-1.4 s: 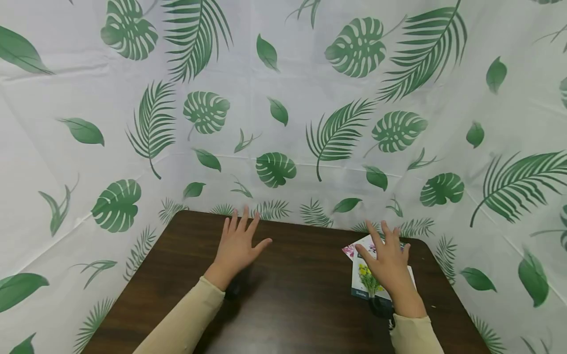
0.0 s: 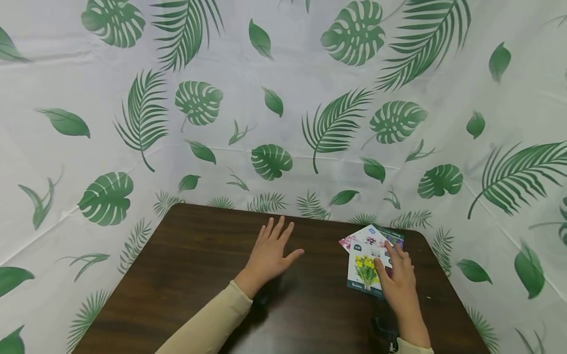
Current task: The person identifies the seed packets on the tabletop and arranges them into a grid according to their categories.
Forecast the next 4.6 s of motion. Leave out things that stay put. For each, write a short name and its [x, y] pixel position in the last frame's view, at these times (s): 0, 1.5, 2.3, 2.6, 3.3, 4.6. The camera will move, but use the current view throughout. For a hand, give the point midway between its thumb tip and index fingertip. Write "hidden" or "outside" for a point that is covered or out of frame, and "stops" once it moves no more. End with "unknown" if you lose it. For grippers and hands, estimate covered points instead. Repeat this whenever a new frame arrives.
yellow flower seed packet: [366, 269] [366, 269] [365, 268] [364, 267] [360, 271] [347, 267]
right hand: [383, 251] [387, 264] stops

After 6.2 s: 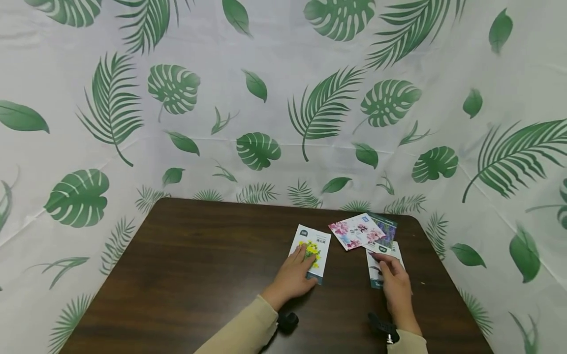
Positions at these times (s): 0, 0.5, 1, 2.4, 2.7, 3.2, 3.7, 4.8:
yellow flower seed packet: [308, 254] [299, 247] [294, 244] [279, 236] [274, 235] [267, 233] [259, 230] [241, 226]
left hand: [318, 267] [311, 260] [305, 256] [290, 247] [287, 245] [279, 243] [270, 241] [252, 236]

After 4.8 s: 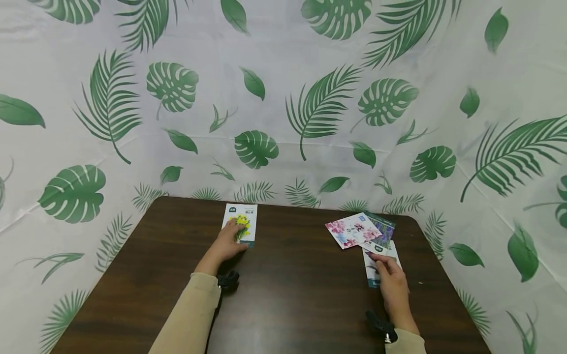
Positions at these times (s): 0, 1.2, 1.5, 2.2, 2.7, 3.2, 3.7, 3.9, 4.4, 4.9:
pink blossom seed packet: [353, 230] [353, 230] [353, 230] [353, 229] [353, 230] [349, 228] [346, 229] [344, 228] [332, 231] [327, 233]
right hand: [378, 256] [378, 249] [364, 241] [354, 233] [338, 239] [331, 244] [330, 246] [329, 246] [329, 248] [325, 249]

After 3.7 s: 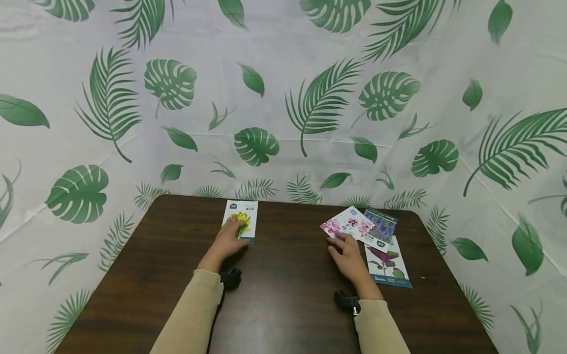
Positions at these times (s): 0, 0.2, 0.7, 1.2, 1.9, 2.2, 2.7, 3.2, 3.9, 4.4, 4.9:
pink blossom seed packet: [347, 225] [345, 225] [334, 228] [329, 229] [317, 230] [308, 229] [296, 228] [286, 225] stops
right hand: [332, 243] [331, 243] [330, 244] [327, 245] [316, 245] [308, 244] [295, 243] [286, 241] stops

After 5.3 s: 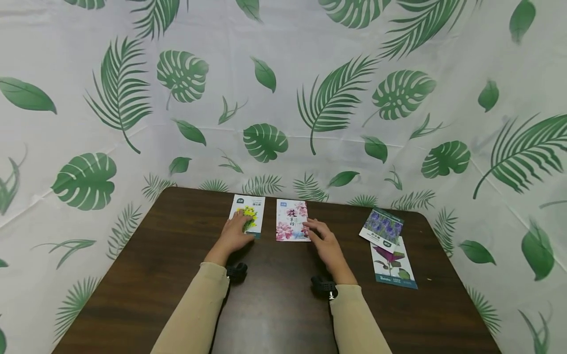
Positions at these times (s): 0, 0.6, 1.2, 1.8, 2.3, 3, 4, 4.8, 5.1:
lavender seed packet: [381, 229] [381, 229] [380, 229] [377, 229] [377, 230] [358, 228] [352, 229] [339, 236] [334, 240]
right hand: [309, 228] [356, 224] [363, 231] [361, 231] [369, 235] [352, 235] [357, 234] [335, 236] [332, 238]

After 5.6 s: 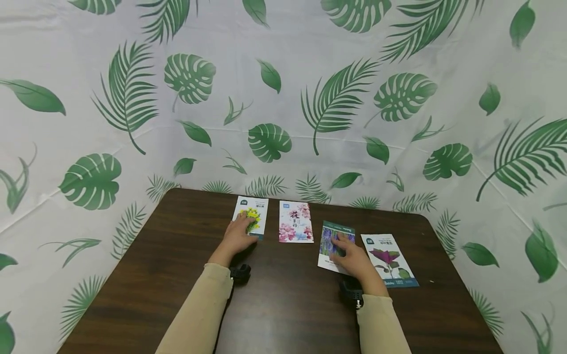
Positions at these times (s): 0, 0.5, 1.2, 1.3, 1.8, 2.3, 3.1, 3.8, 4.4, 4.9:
lavender seed packet: [337, 247] [336, 256] [332, 275] [331, 277] [320, 282] [298, 283] [269, 285] [248, 286] [244, 287] [242, 290]
right hand: [333, 246] [333, 255] [328, 274] [326, 276] [316, 282] [293, 284] [264, 287] [255, 288] [253, 291] [251, 294]

